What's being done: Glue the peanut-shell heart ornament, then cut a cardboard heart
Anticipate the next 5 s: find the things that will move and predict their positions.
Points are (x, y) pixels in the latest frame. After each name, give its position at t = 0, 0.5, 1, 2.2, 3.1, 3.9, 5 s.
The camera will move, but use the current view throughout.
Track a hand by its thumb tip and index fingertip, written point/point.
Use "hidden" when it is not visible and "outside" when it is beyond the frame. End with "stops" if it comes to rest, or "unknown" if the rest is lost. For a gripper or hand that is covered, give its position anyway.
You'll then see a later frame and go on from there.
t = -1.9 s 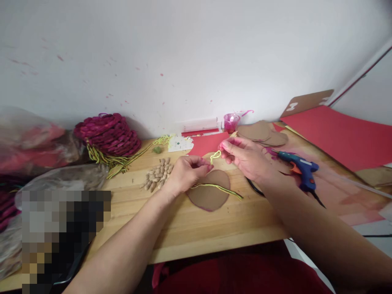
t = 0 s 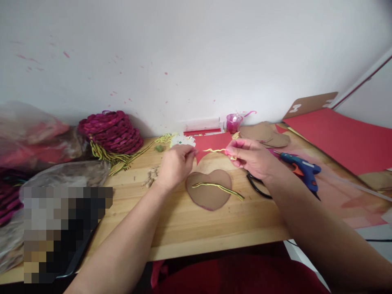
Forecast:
short yellow paper string: (214, 151) (221, 162) (223, 152) (210, 164) stops
left hand: (196, 152)/(197, 157) (220, 168)/(217, 147) (194, 148)/(194, 155) (197, 141)/(200, 152) (207, 150)/(203, 158) (206, 148)/(202, 162) (206, 147)/(207, 159)
right hand: (225, 148)/(230, 153) (215, 156)/(219, 161) (229, 145)/(235, 151) (213, 160)/(216, 164) stops

